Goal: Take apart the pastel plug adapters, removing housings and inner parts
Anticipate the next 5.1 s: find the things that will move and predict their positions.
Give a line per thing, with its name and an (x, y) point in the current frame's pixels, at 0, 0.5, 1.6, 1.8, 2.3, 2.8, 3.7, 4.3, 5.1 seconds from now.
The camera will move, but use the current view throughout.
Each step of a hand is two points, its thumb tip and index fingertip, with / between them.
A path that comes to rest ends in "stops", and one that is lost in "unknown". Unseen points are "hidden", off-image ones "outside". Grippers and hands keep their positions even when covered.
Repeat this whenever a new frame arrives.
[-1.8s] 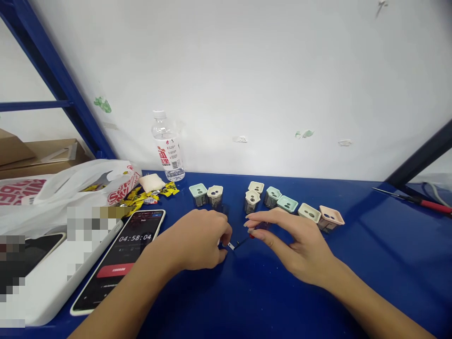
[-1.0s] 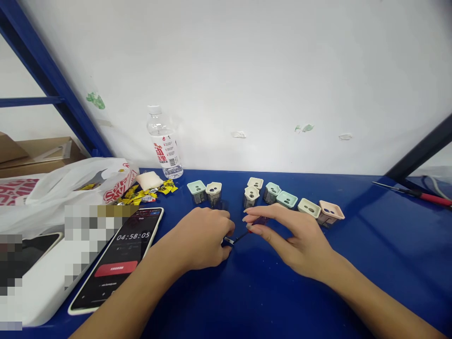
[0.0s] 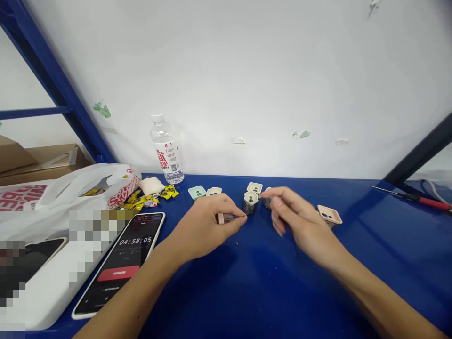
red and purple handled screwdriver: (268, 203) (279, 213) (276, 206) (277, 213) (257, 226) (267, 216) (281, 209) (282, 205) (271, 222)
pink adapter top with inner part: (223, 218) (225, 216) (234, 224) (221, 213) (221, 222) (225, 232) (227, 231) (228, 226) (235, 236)
small metal blade: (244, 217) (257, 210) (237, 226) (225, 214) (225, 222) hidden hidden (231, 225) hidden
left hand: (242, 220)/(245, 224) (253, 219)/(257, 208) (248, 231)/(259, 199) (237, 217)/(244, 203) (237, 227)/(249, 224) (238, 247)/(242, 236) (246, 236)/(248, 239) (247, 232)/(252, 220) (245, 243)/(257, 219)
right hand: (271, 199)/(260, 198) (261, 207)/(262, 221) (263, 206)/(257, 206) (273, 196)/(265, 199) (253, 216)/(254, 228) (266, 204)/(262, 214) (292, 195)/(279, 201) (287, 199)/(284, 191) (270, 221)/(269, 197)

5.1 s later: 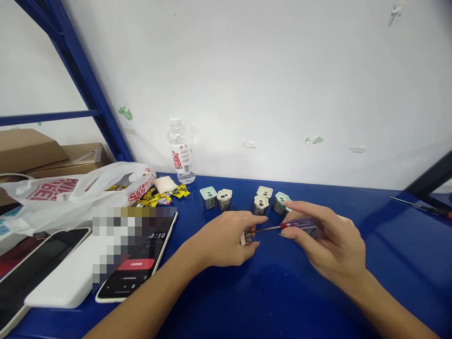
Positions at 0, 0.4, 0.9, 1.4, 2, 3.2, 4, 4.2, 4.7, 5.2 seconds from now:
red and purple handled screwdriver: (285, 225) (282, 225) (278, 219) (279, 223) (278, 222) (281, 236) (280, 241) (279, 241) (293, 218) (284, 216)
pink adapter top with inner part: (246, 237) (246, 238) (245, 238) (245, 237) (246, 238) (232, 214) (235, 225) (240, 226) (240, 228) (248, 226)
left hand: (256, 245)/(268, 222) (256, 245)/(268, 222) (254, 245)/(267, 222) (254, 244)/(267, 221) (255, 246)/(270, 224) (243, 226)/(245, 201) (250, 222)/(240, 218) (247, 225)/(243, 221) (243, 224)/(242, 219) (248, 231)/(247, 224)
right hand: (284, 224)/(284, 200) (289, 222)/(285, 193) (292, 218)/(285, 183) (286, 222)/(285, 190) (292, 220)/(283, 194) (272, 213)/(259, 207) (269, 216)/(256, 207) (268, 216)/(257, 208) (286, 196)/(276, 192) (270, 211)/(265, 204)

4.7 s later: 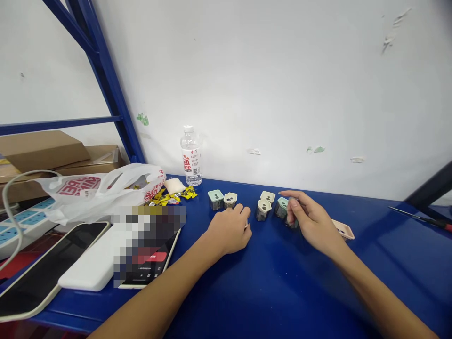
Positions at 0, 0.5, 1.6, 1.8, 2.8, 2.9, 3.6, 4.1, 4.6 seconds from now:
red and purple handled screwdriver: (294, 220) (286, 218) (268, 235) (267, 236) (281, 236) (281, 238) (294, 242) (305, 246) (288, 231)
pink adapter top with inner part: (246, 226) (255, 225) (245, 201) stops
cream adapter top: (230, 198) (230, 198) (230, 198) (230, 198) (244, 232) (241, 235) (242, 232) (239, 227) (244, 223)
smoky transparent housing: (230, 205) (230, 205) hidden hidden (261, 240) (262, 239) (271, 227) (267, 236) (267, 236)
clear plastic inner holder: hidden hidden hidden hidden (253, 246) (253, 246) (253, 246) (252, 246) (270, 222)
left hand: (247, 225)/(246, 220) (252, 231)/(251, 225) (240, 216)/(240, 189) (235, 211)/(237, 197) (254, 254)/(250, 233) (249, 256)/(247, 234) (246, 246)/(245, 227) (241, 229)/(246, 226) (255, 223)/(248, 228)
right hand: (289, 200)/(279, 196) (273, 213)/(269, 207) (255, 233)/(249, 221) (254, 233)/(251, 213) (263, 249)/(261, 234) (263, 248)/(259, 234) (271, 232)/(268, 220) (255, 252)/(245, 243) (271, 226)/(265, 215)

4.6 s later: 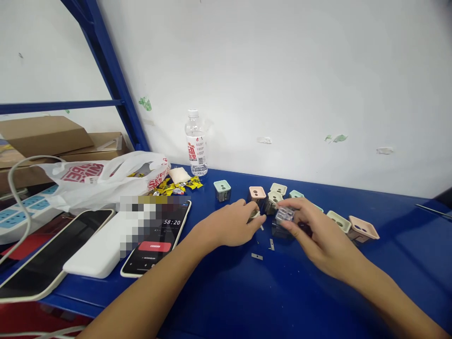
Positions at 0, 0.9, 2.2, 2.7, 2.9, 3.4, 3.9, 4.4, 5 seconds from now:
cream adapter top: (254, 216) (268, 205) (266, 205) (265, 206) (267, 207) (267, 210) (267, 211) (264, 204) (265, 206)
clear plastic inner holder: (285, 217) (281, 217) (277, 216) (275, 218) (276, 218) (277, 219) (277, 220) (277, 218) (280, 214)
left hand: (265, 216)/(257, 221) (280, 205)/(271, 219) (276, 203)/(276, 203) (274, 204)/(270, 213) (275, 205)/(270, 212) (275, 211)/(268, 213) (274, 212)/(267, 212) (274, 204)/(269, 210) (276, 204)/(271, 209)
right hand: (284, 220)/(277, 208) (282, 218)/(279, 210) (284, 214)/(288, 216) (278, 219)/(278, 224) (277, 219)/(277, 224) (278, 221)/(275, 221) stops

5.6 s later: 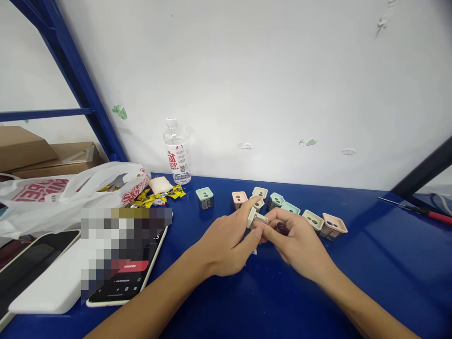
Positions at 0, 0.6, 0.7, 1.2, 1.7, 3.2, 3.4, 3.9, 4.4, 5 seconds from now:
red and purple handled screwdriver: (280, 227) (281, 226) (282, 226) (280, 225) (279, 225) (262, 236) (262, 235) (263, 234) (280, 236) (273, 255)
cream adapter top: (252, 217) (254, 221) (253, 220) (248, 226) (249, 227) (228, 241) (231, 248) (234, 253) (235, 252) (234, 249)
left hand: (260, 226)/(260, 201) (253, 239)/(261, 203) (258, 241)/(262, 202) (261, 237)/(260, 223) (261, 236)/(266, 220) (231, 257)/(231, 254) (234, 267)/(240, 257) (235, 270)/(242, 264) (234, 270)/(242, 266) (237, 270)/(246, 264)
right hand: (255, 221)/(261, 232) (256, 220)/(270, 233) (257, 220)/(270, 233) (257, 224)/(264, 235) (256, 226)/(266, 234) (264, 222)/(260, 236) (264, 220)/(260, 234) (266, 218)/(262, 233) (271, 213)/(268, 230) (257, 267)/(249, 264)

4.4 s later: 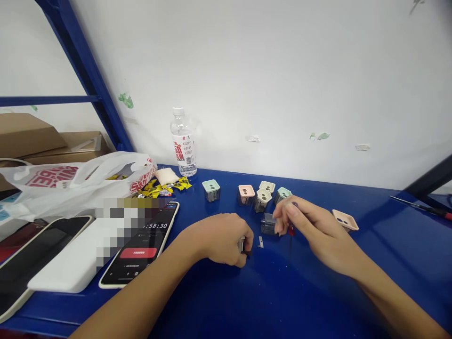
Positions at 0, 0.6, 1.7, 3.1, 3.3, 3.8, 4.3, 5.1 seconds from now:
red and purple handled screwdriver: (291, 229) (282, 248) (301, 220) (284, 221) (283, 222) (295, 213) (280, 219) (286, 216)
cream adapter top: (242, 244) (240, 240) (241, 232) (251, 220) (251, 220) (240, 209) (243, 226) (246, 234)
clear plastic inner holder: hidden hidden (246, 232) (260, 219) (260, 219) (246, 209) (248, 226) (249, 235)
small metal blade: (249, 253) (251, 252) (268, 224) (262, 218) (261, 218) (247, 207) (247, 225) hidden
left hand: (241, 261)/(248, 257) (244, 261)/(253, 255) (251, 256)/(262, 229) (266, 230)/(266, 219) (265, 230)/(266, 219) (263, 222)/(257, 205) (255, 235)/(260, 237) (261, 247)/(257, 244)
right hand: (283, 206)/(277, 223) (264, 259)/(256, 256) (272, 223)/(276, 230) (258, 228)/(275, 233) (256, 230)/(274, 235) (294, 193)/(286, 209) (276, 204)/(277, 222) (287, 201)/(280, 216)

